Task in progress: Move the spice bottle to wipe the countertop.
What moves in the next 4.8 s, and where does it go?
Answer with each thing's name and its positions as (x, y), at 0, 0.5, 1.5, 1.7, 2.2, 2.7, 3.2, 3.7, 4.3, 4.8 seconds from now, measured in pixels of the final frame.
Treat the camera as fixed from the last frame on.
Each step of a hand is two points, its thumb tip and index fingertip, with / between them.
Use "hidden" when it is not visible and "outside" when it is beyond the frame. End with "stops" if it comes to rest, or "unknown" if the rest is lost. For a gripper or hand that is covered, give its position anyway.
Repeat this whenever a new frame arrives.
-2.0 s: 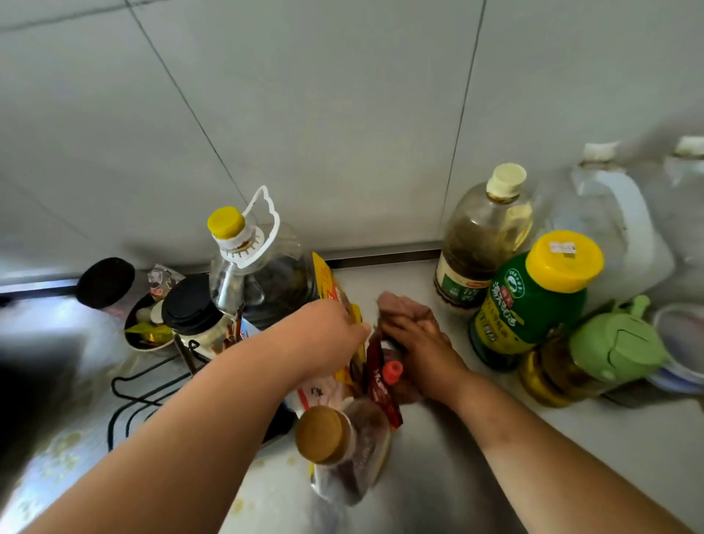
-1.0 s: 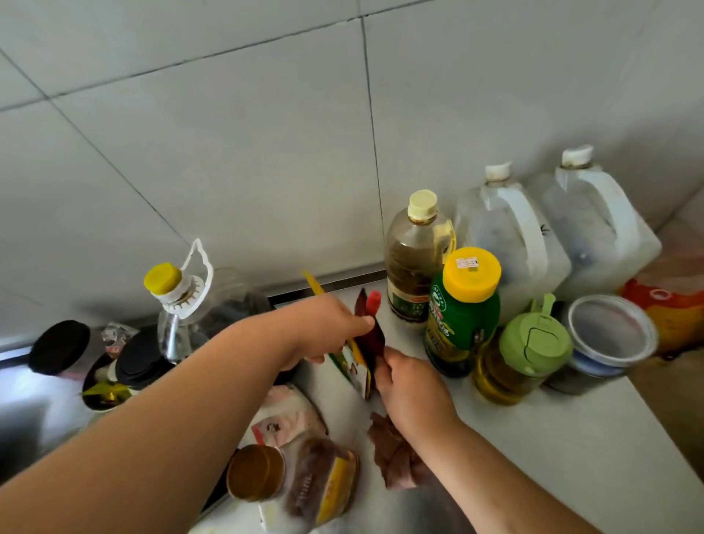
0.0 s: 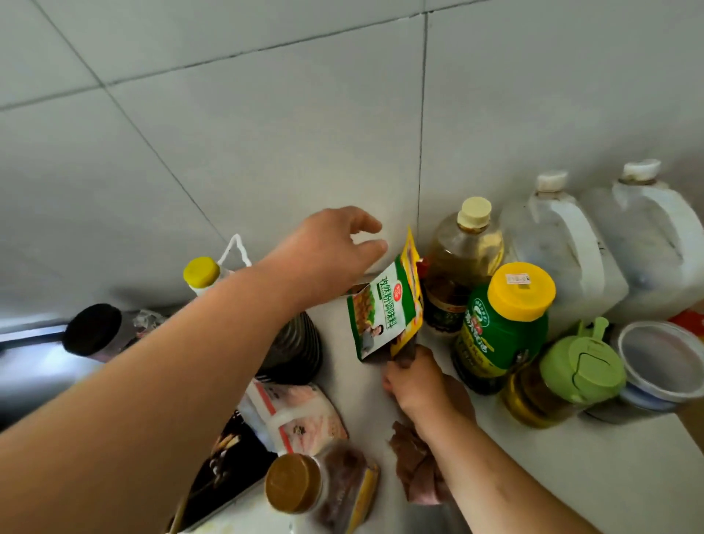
pink cloth: (421, 460) (421, 460) (421, 460) (421, 460) (421, 460) (421, 460) (421, 460) (421, 460) (486, 486) (495, 497)
bunch of green, yellow and red seasoning packets: (389, 308) (369, 316) (403, 298) (403, 294) (427, 304) stops
large jug of dark oil with yellow cap: (269, 330) (269, 330) (350, 306) (356, 304) (349, 297) stops
clear bottle with brown cap: (328, 488) (328, 488) (328, 488) (328, 488) (328, 488) (325, 469) (446, 395) (403, 388) (454, 375) (446, 346)
left hand: (385, 237)/(383, 221) (258, 259)/(202, 229) (351, 224)/(328, 223) (358, 220)/(335, 221) (335, 240)/(302, 223) (250, 310)/(245, 285) (489, 421)/(418, 342) (430, 367)/(406, 351) (471, 333)/(442, 325) (458, 336)/(424, 311)
right hand: (388, 360)/(393, 361) (375, 377)/(383, 362) (389, 351)/(408, 317) (385, 354)/(406, 304) (397, 418)/(391, 373) outside/(328, 435) (408, 446)/(452, 355) (418, 451)/(432, 378) (487, 481)/(500, 418) (493, 498)/(496, 423)

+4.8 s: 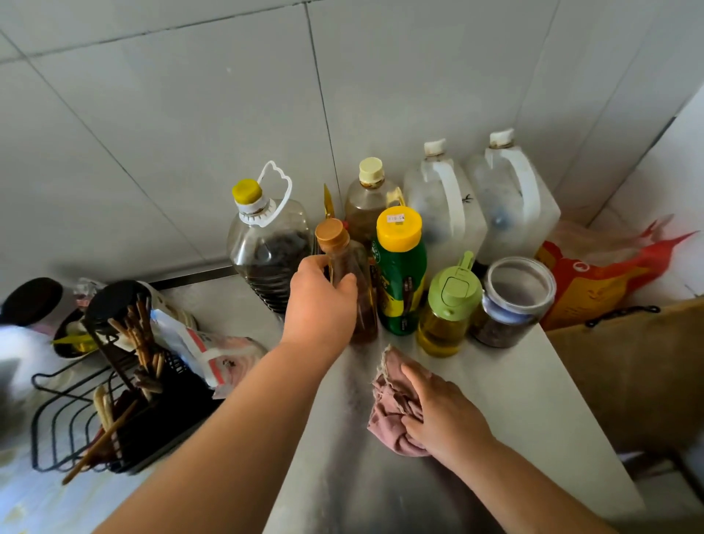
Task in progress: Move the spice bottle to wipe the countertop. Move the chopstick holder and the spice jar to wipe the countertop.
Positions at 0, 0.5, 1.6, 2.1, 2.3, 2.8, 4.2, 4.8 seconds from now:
pink cloth: (396, 407) (394, 400) (473, 441) (498, 455) (458, 391) (535, 404) (361, 409) (311, 481)
left hand: (350, 268)/(327, 254) (252, 444)/(254, 426) outside/(260, 529) (272, 484)/(281, 478) (284, 467)/(293, 461) (315, 438)/(324, 432) (237, 461)/(245, 456) (165, 483)/(171, 473)
right hand: (398, 412)/(403, 354) (404, 384)/(411, 348) (462, 424)/(489, 396) (503, 452)/(520, 417) (457, 386)/(493, 365) (535, 407)/(564, 386) (360, 414)/(378, 381) (229, 436)/(268, 384)

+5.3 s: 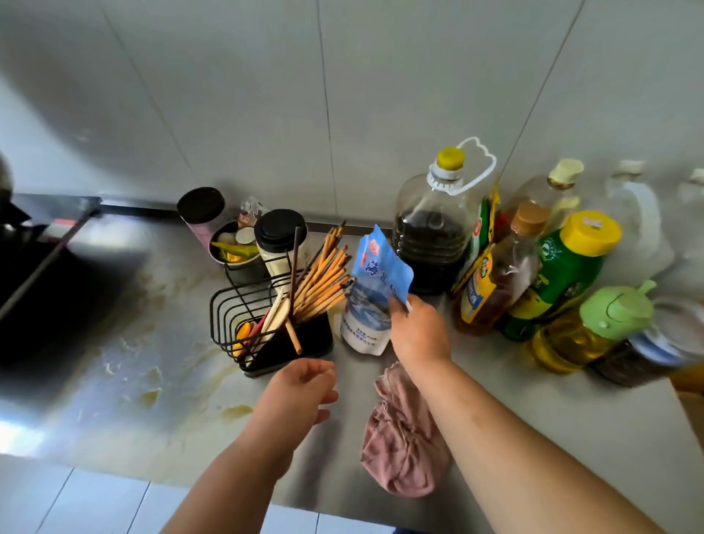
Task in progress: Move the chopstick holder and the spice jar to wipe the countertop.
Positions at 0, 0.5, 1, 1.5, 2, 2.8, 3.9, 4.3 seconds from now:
blue salt bag and red-white seasoning bag pair: (374, 292) (441, 315) (449, 297) stops
black wire chopstick holder with chopsticks: (277, 317) (277, 317) (277, 317) (277, 317) (265, 310) (319, 335) (427, 391) (431, 367)
left hand: (331, 371)/(335, 369) (446, 366)/(422, 321) (438, 335)/(433, 293) (421, 334)/(414, 304) (325, 317)/(350, 297) (245, 343)/(250, 350) (376, 398)/(388, 419) (385, 382)/(382, 373)
right hand: (394, 294)/(393, 299) (440, 347)/(476, 329) (451, 326)/(458, 330) (441, 349)/(453, 359) (325, 310)/(318, 314) (372, 323)/(352, 331) (476, 391)/(457, 391) (501, 365)/(475, 375)

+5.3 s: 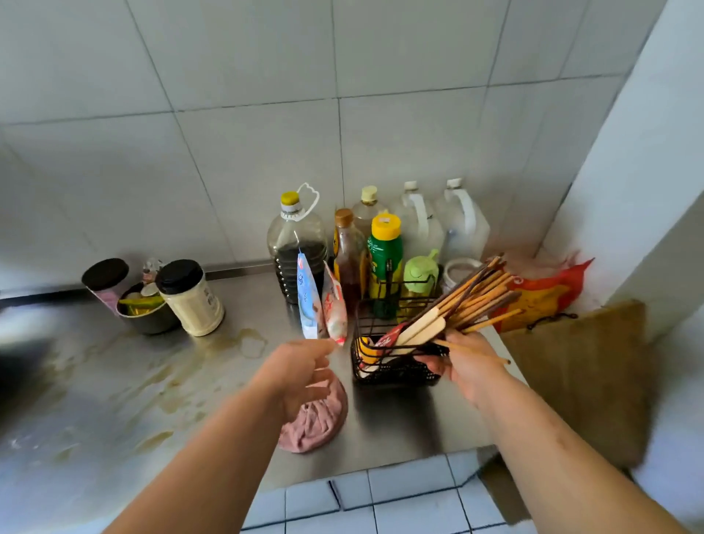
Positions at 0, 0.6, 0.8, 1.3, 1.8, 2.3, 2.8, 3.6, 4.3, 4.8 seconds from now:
pink cloth: (316, 418) (316, 418) (316, 418) (316, 418) (315, 403) (254, 353) (260, 347) (249, 358) (226, 403) (226, 403)
black wire chopstick holder with chopsticks: (405, 339) (470, 331) (472, 331) (479, 340) stops
white spice jar with black lid: (190, 297) (190, 297) (190, 297) (190, 297) (190, 297) (190, 297) (190, 297) (190, 297) (187, 290) (202, 315)
left hand: (334, 345)/(337, 349) (366, 343)/(365, 346) (368, 343)/(365, 345) (357, 356)/(359, 361) (250, 402)/(261, 401) (122, 399)/(136, 397) (137, 333)/(143, 327) (155, 282)/(153, 269) (132, 308)/(130, 312) (134, 315)/(142, 312)
right hand: (442, 329)/(427, 330) (509, 318)/(499, 320) (521, 321)/(506, 322) (480, 390)/(474, 392) (334, 387)/(343, 410) (262, 328)/(259, 317) (232, 336)/(246, 315) (229, 346)/(231, 326) (165, 297)/(208, 280) (182, 332)/(232, 308)

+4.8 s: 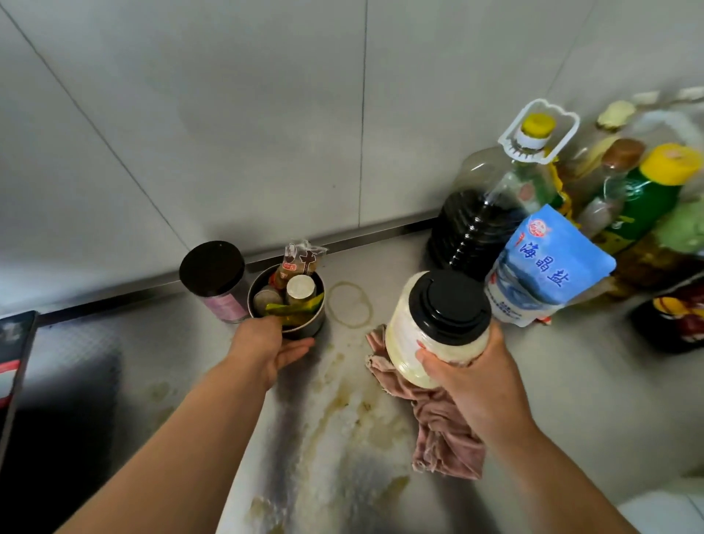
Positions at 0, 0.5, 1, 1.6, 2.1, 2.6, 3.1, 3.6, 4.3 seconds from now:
pink cloth: (431, 410) (431, 410) (431, 410) (431, 410) (431, 410) (431, 410) (431, 410) (431, 410) (428, 346)
white spice jar with black lid: (440, 328) (516, 347) (645, 379) (606, 291) stops
metal bowl of small seasonings: (287, 301) (368, 313) (435, 370) (445, 363) (443, 375) (576, 375) (644, 346) (645, 355) (645, 355)
left hand: (277, 327)/(270, 316) (345, 351)/(363, 350) (435, 413)/(454, 405) (463, 412)/(469, 406) (459, 424)/(470, 420) (597, 401)/(601, 409) (637, 400)/(635, 400) (489, 398)/(496, 398) (228, 417)/(239, 403)
right hand: (416, 356)/(460, 308) (489, 367)/(535, 339) (624, 393)/(678, 372) (584, 311)/(636, 283) (520, 382)/(508, 366) (656, 399)/(631, 406) outside/(693, 378) (554, 406)/(543, 397) (441, 324)/(449, 298)

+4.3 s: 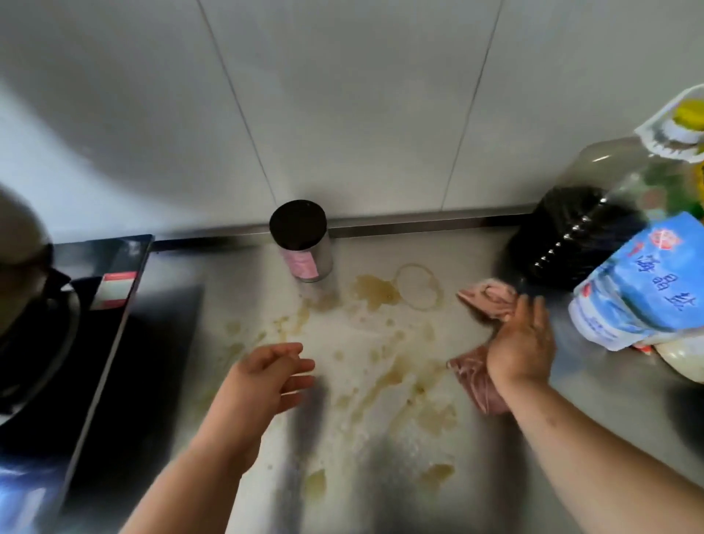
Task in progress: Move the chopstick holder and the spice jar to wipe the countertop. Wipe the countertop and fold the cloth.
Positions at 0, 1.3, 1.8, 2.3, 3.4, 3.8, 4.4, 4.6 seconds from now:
pink cloth: (489, 346) (449, 319) (436, 393) (430, 388) (250, 307) (243, 369) (204, 254) (260, 253)
pink-label jar with dark lid: (303, 240) (350, 239) (543, 242) (580, 281) hidden hidden hidden hidden
left hand: (293, 359)/(303, 349) (360, 243)/(329, 199) (557, 263)/(535, 205) (537, 293)/(524, 229) (191, 399)/(184, 379) (184, 388)/(183, 366) (214, 359)/(213, 338) (239, 339)/(239, 320)
right hand: (511, 325)/(525, 300) (459, 305)/(463, 261) (441, 354)/(432, 338) (448, 362)/(445, 345) (227, 288)/(222, 260) (228, 328)/(214, 321) (211, 250)/(184, 234) (278, 276)/(250, 225)

